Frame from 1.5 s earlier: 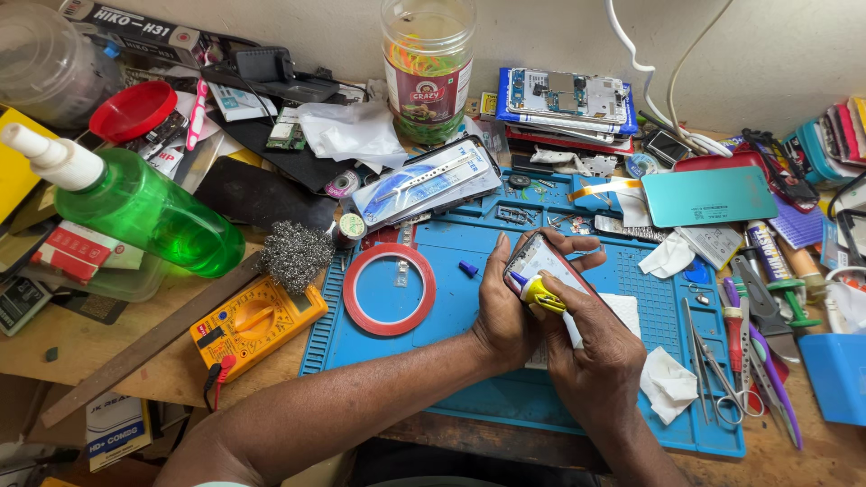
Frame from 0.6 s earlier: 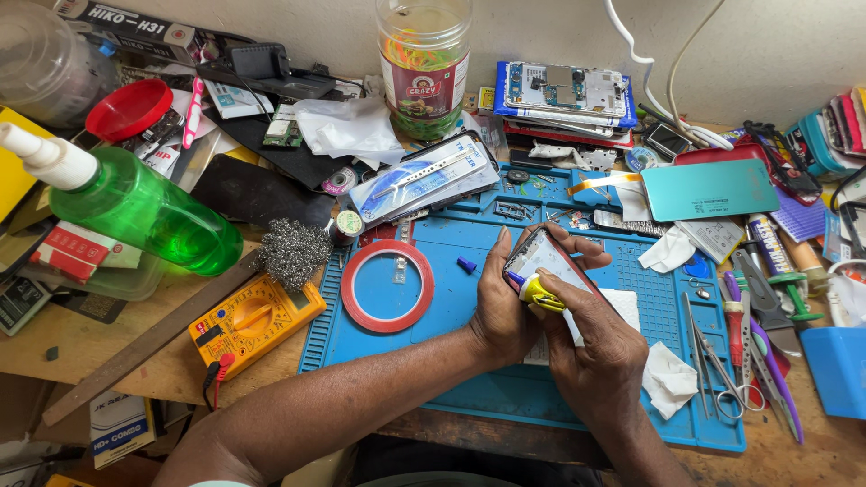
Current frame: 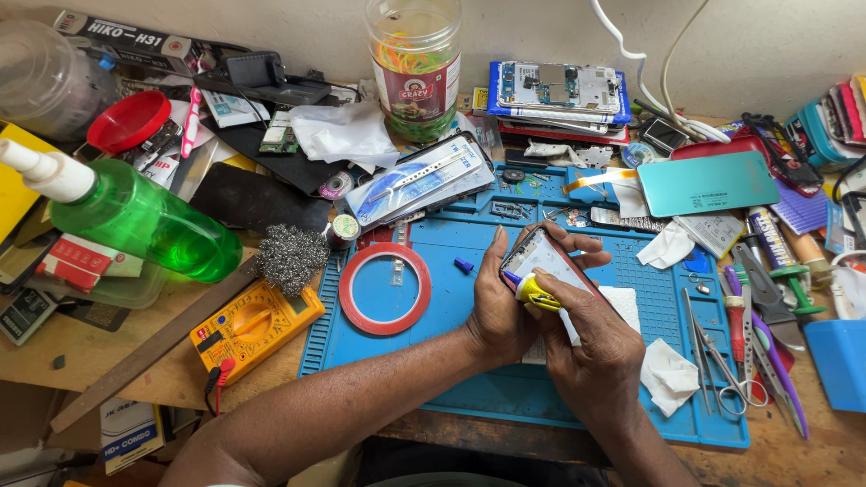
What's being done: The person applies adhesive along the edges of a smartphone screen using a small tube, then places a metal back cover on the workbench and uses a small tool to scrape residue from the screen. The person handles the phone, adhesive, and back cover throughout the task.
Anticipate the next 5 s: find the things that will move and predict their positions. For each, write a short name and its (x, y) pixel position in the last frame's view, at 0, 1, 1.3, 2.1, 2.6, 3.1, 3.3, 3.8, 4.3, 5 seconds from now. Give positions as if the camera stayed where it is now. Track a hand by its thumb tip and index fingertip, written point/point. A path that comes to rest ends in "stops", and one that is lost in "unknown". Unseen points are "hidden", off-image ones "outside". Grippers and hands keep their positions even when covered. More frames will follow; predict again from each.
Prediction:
red-edged smartphone frame: (555, 279) (554, 280) (553, 283) (551, 286) (555, 290) stops
yellow adhesive tube with blue nozzle: (537, 292) (539, 297) (539, 296) (537, 303) (540, 308) (539, 311) (540, 314) (540, 318) (543, 322) (548, 329)
left hand: (498, 223)/(561, 236) (491, 220)/(575, 248) (494, 218)/(568, 255) (489, 220)/(568, 247) (492, 218)/(572, 251) (492, 216)/(566, 254) stops
right hand: (531, 310)/(542, 279) (532, 317)/(540, 283) (533, 316)/(541, 282) (531, 325)/(539, 290) (535, 328)/(543, 296) (535, 331)/(543, 301) (536, 333)/(545, 305) (539, 336)/(548, 308) (540, 340)/(549, 310) (545, 346)/(554, 315)

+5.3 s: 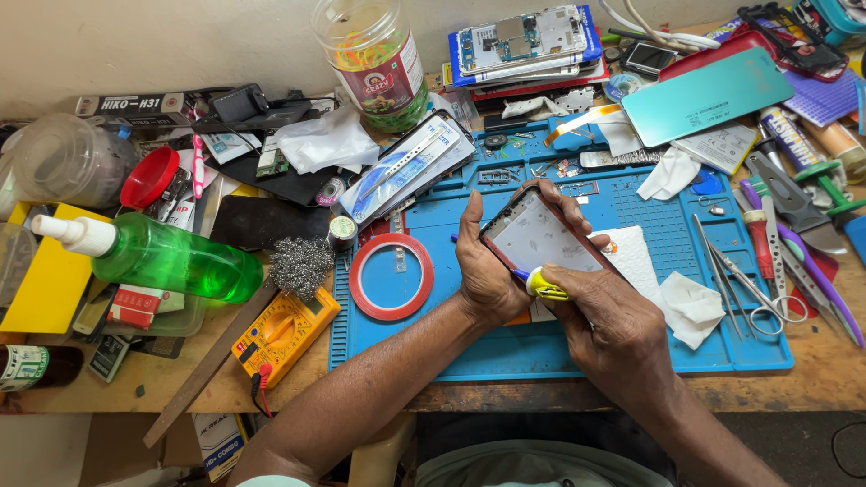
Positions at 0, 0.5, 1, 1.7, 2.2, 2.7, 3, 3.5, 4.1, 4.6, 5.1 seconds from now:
yellow adhesive tube with blue nozzle: (547, 285) (551, 288) (555, 292) (563, 299) (566, 303) (568, 305) (569, 307) (577, 314) (583, 317) (588, 322) (593, 326)
right hand: (550, 302)/(547, 271) (554, 305)/(553, 273) (558, 308)/(558, 277) (565, 315)/(565, 282) (569, 319)/(567, 287) (571, 321)/(570, 289) (573, 323)/(571, 291) (582, 329)/(578, 295) (588, 333)/(585, 302) (596, 339)/(591, 307) (599, 342)/(597, 312)

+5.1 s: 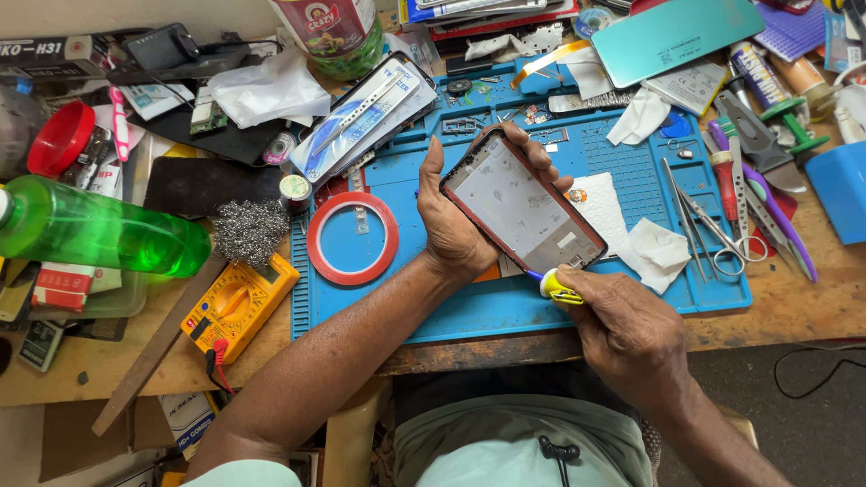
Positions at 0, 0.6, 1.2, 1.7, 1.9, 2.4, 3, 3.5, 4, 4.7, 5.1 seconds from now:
red-edged smartphone frame: (524, 206) (521, 204) (517, 203) (518, 205) (517, 208) (511, 210) (507, 210) (514, 208) (506, 209) stops
yellow adhesive tube with blue nozzle: (560, 287) (569, 296) (571, 298) (577, 303) (577, 306) (576, 302) (573, 288) (596, 272) (572, 139) (520, 126) (518, 128)
left hand: (429, 136)/(515, 149) (427, 137)/(511, 146) (424, 136)/(510, 145) (428, 136)/(514, 145) (429, 136)/(516, 148) (431, 135)/(520, 141) (427, 134)/(515, 143) (432, 127)/(518, 136) (402, 131)/(491, 114) (405, 138)/(483, 125) (405, 138)/(485, 125)
right hand: (566, 302)/(563, 272) (569, 309)/(569, 282) (573, 311)/(572, 282) (578, 317)/(577, 288) (582, 319)/(579, 291) (594, 316)/(575, 289) (590, 301)/(562, 275) (614, 284)/(592, 260) (571, 157)/(567, 118) (519, 143)/(516, 105) (518, 148)/(513, 109)

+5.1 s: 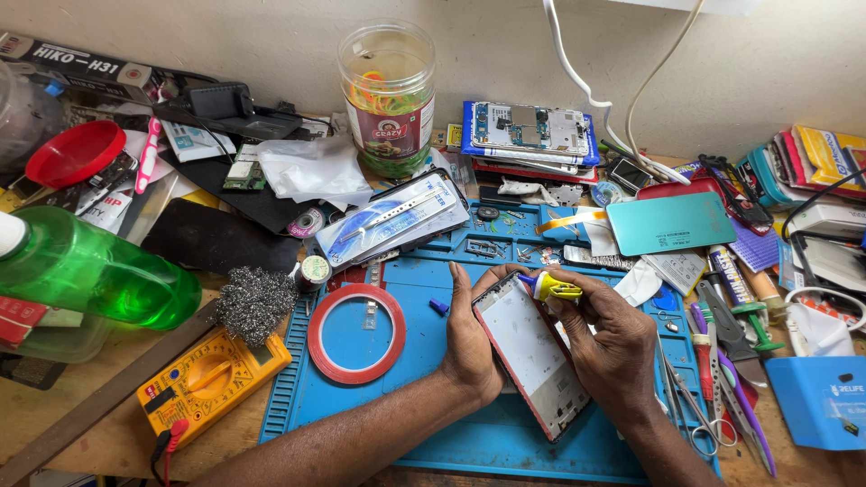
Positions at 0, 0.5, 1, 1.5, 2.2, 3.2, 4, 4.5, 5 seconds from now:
left hand: (450, 264)/(524, 274) (452, 264)/(524, 273) (453, 263)/(524, 273) (453, 263)/(525, 275) (454, 264)/(522, 272) (451, 273)/(527, 272) (455, 273)/(529, 274) (464, 275)/(529, 277) (466, 274)/(531, 274)

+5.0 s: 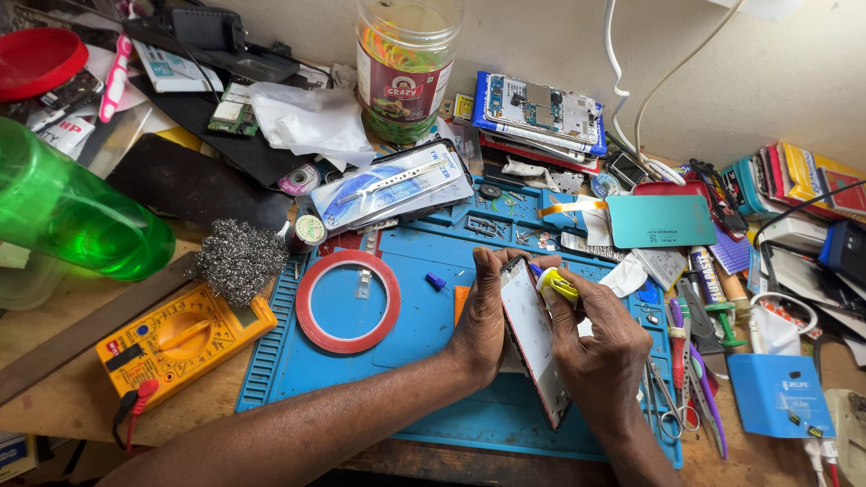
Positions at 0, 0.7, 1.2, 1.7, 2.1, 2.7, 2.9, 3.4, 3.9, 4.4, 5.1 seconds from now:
yellow adhesive tube with blue nozzle: (558, 285) (559, 288) (560, 289) (560, 291) (561, 295) (563, 294) (564, 297) (563, 296) (563, 299) stops
right hand: (550, 296)/(563, 271) (551, 298)/(564, 273) (554, 300)/(565, 275) (554, 301)/(565, 278) (554, 305)/(566, 282) (555, 305)/(568, 282) (555, 306)/(569, 284) (556, 306)/(569, 284) (555, 308)/(568, 286) (557, 312)/(569, 289) (558, 314)/(573, 292)

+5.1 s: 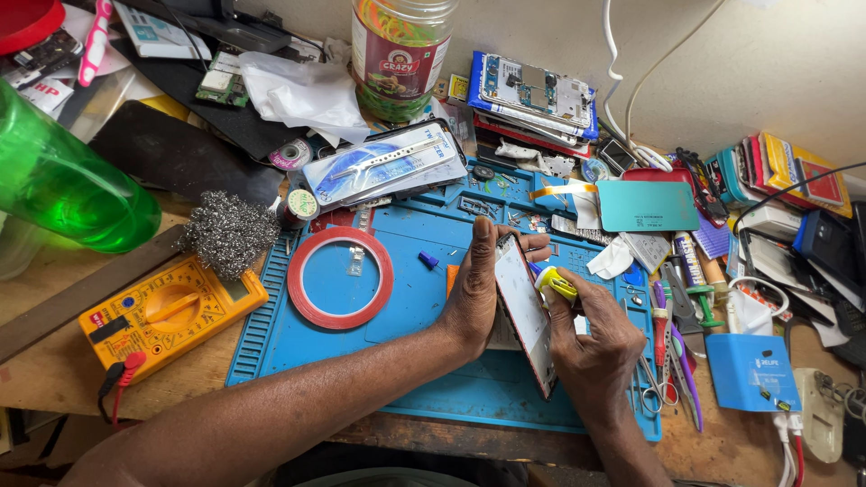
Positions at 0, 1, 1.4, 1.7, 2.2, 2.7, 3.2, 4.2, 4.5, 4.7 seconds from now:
yellow adhesive tube with blue nozzle: (556, 283) (560, 291) (559, 292) (562, 296) (562, 300) (564, 303) (566, 307) (568, 316) stops
right hand: (548, 293)/(563, 271) (550, 301)/(565, 278) (551, 302)/(566, 280) (553, 308)/(567, 283) (554, 310)/(567, 288) (555, 314)/(570, 292) (557, 318)/(570, 294) (560, 326)/(575, 305) stops

